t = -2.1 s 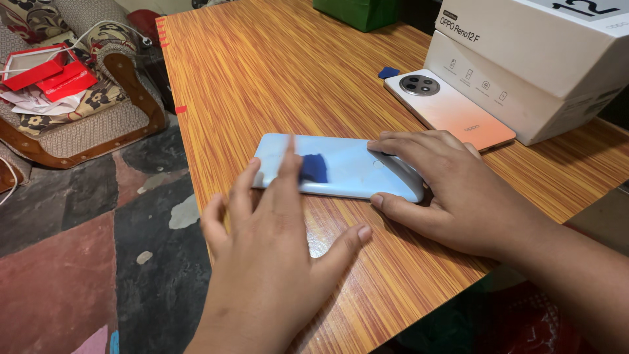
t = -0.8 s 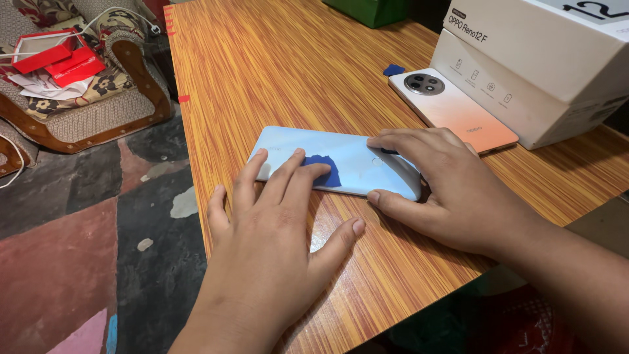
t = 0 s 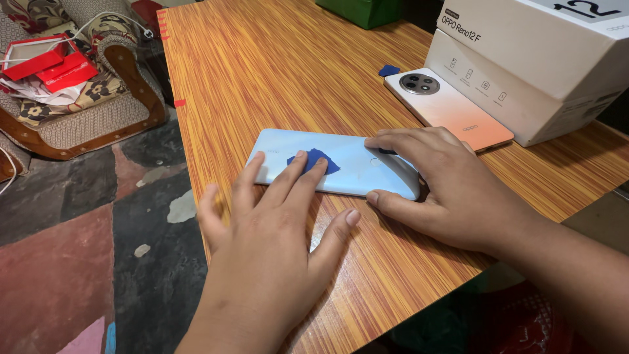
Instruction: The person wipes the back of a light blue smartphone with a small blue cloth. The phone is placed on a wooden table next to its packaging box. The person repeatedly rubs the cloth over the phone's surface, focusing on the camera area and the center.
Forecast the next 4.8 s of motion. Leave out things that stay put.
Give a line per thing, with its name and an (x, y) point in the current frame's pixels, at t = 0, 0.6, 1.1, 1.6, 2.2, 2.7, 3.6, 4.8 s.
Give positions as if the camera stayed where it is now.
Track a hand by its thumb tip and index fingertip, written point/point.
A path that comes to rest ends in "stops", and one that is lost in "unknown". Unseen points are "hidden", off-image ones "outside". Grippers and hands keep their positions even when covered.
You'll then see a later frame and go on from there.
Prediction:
light blue smartphone: (333, 163) (332, 161) (333, 162) (334, 160) (337, 163) (333, 162) (333, 163) (330, 151)
small blue cloth: (314, 161) (364, 179) (335, 164) (319, 158) (264, 153) (257, 183) (258, 159) (262, 123)
left hand: (351, 217)/(314, 167) (399, 263)/(361, 186) (365, 225)/(330, 169) (352, 216)/(317, 164) (344, 205)/(256, 145) (303, 227)/(237, 178) (302, 196)/(250, 153) (304, 156)/(248, 122)
right hand: (373, 201)/(376, 145) (377, 198)/(376, 143) (375, 200)/(376, 144) (373, 199)/(377, 145) (374, 200)/(376, 145) (379, 201)/(377, 145) (382, 200)/(377, 145) (368, 188)/(370, 144)

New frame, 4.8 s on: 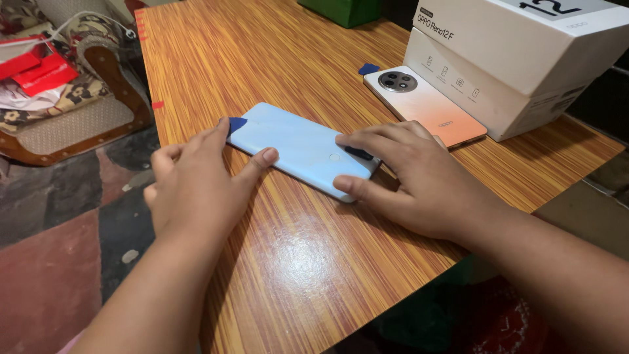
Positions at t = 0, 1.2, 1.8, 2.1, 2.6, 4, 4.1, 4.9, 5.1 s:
light blue smartphone: (303, 150) (302, 146) (307, 144) (298, 153) (306, 152) (320, 145) stops
small blue cloth: (236, 125) (289, 137) (247, 125) (247, 144) (254, 120) (317, 125) (294, 103) (302, 93) (329, 111)
left hand: (279, 156)/(223, 124) (313, 177)/(287, 120) (281, 163)/(249, 130) (288, 198)/(247, 158) (280, 149)/(250, 132) (359, 165)/(316, 127) (329, 141)/(290, 108) (319, 120)/(300, 99) (325, 132)/(317, 111)
right hand: (341, 186)/(344, 143) (345, 173)/(341, 145) (340, 174)/(339, 142) (344, 178)/(347, 159) (345, 211)/(349, 169) (375, 128)/(371, 101) (370, 139)/(372, 112) (367, 136)/(366, 112) (366, 137)/(366, 114)

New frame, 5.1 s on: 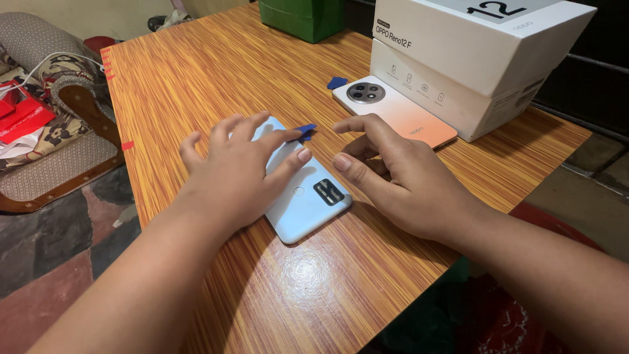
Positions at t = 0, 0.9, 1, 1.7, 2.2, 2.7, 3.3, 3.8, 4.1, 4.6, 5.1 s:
light blue smartphone: (291, 177) (291, 177) (291, 177) (291, 177) (291, 177) (291, 177) (291, 177) (297, 171) (295, 171) (292, 182) (268, 179)
small blue cloth: (304, 132) (272, 140) (266, 126) (240, 129) (221, 128) (270, 155) (267, 139) (245, 125) (267, 117) (272, 121) (214, 144)
left hand: (300, 154)/(292, 132) (261, 145)/(247, 146) (254, 136)/(241, 139) (222, 130)/(223, 124) (197, 113)/(202, 110) (246, 137)/(252, 124) (276, 171)/(268, 139) (294, 155)/(240, 130) (298, 155)/(269, 114) (276, 169)/(270, 117) (249, 171)/(209, 142)
right hand: (339, 159)/(339, 133) (338, 162)/(338, 150) (339, 162)/(338, 152) (340, 161)/(337, 152) (341, 161)/(339, 154) (340, 160)/(338, 152) (339, 161)/(338, 157) (340, 162)/(338, 165) (313, 247)/(322, 164) (315, 255)/(298, 186) (353, 185)/(318, 156)

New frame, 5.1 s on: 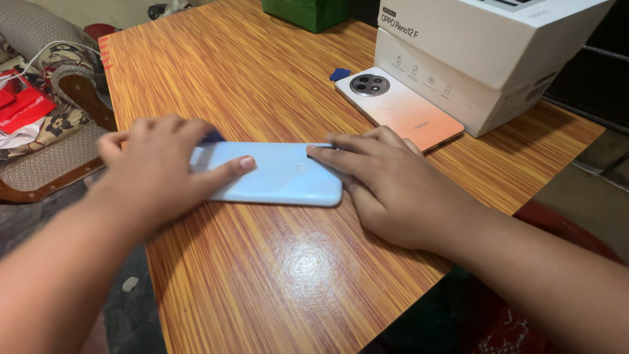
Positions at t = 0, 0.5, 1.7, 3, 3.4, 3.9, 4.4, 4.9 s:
light blue smartphone: (265, 173) (264, 193) (290, 196) (271, 175) (283, 190) (284, 196) (279, 196) (285, 190)
small blue cloth: (211, 137) (295, 143) (324, 147) (335, 136) (328, 134) (308, 159) (311, 147) (307, 174)
left hand: (248, 165)/(207, 135) (346, 211)/(299, 141) (306, 245)/(258, 188) (298, 218)/(235, 175) (305, 243)/(256, 179) (308, 246)/(243, 136) (306, 246)/(256, 157) (310, 239)/(263, 174)
right hand: (352, 179)/(318, 150) (359, 178)/(321, 149) (320, 173)/(324, 138) (324, 183)/(340, 121) (325, 183)/(340, 114) (333, 189)/(319, 134) (329, 187)/(325, 137) (328, 209)/(312, 157)

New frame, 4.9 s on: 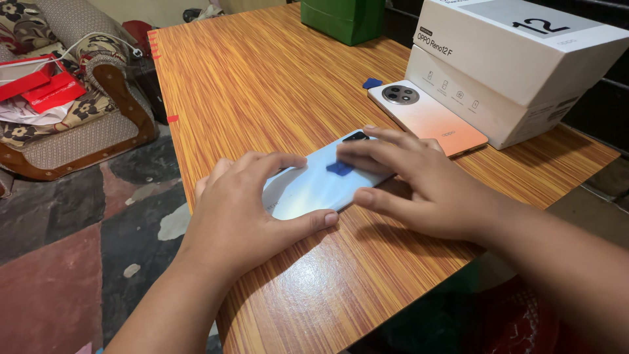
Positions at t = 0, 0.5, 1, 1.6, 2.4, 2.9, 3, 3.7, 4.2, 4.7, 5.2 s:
small blue cloth: (341, 167) (345, 157) (349, 143) (347, 164) (356, 147) (348, 159) (349, 158) (362, 140) (342, 158) (364, 119) (349, 157)
right hand: (359, 200)/(345, 153) (354, 198)/(334, 163) (360, 174)/(351, 149) (369, 175)/(357, 165) (362, 167)/(363, 151) (361, 173)/(354, 161) (360, 170)/(353, 158) (369, 156)/(369, 143) (357, 190)/(348, 162) (379, 150)/(375, 118) (362, 178)/(359, 168)

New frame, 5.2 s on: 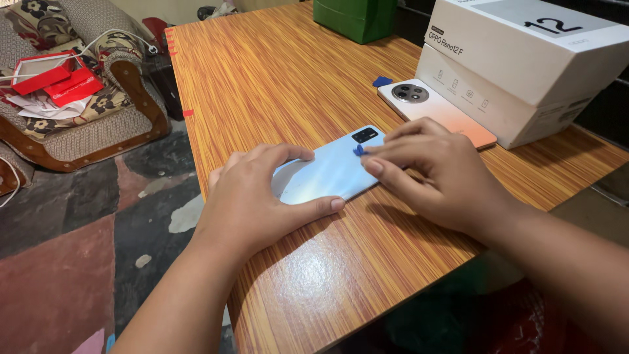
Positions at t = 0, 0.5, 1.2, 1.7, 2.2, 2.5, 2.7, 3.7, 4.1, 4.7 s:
small blue cloth: (360, 150) (354, 145) (362, 143) (367, 142) (371, 140) hidden hidden hidden hidden (352, 173)
right hand: (372, 172)/(369, 163) (368, 164)/(357, 154) (367, 161)/(366, 139) (373, 161)/(370, 154) (375, 171)/(375, 151) (360, 190)/(360, 152) (366, 205)/(368, 164) (363, 174)/(365, 142) (365, 177)/(353, 149) (361, 206)/(351, 166)

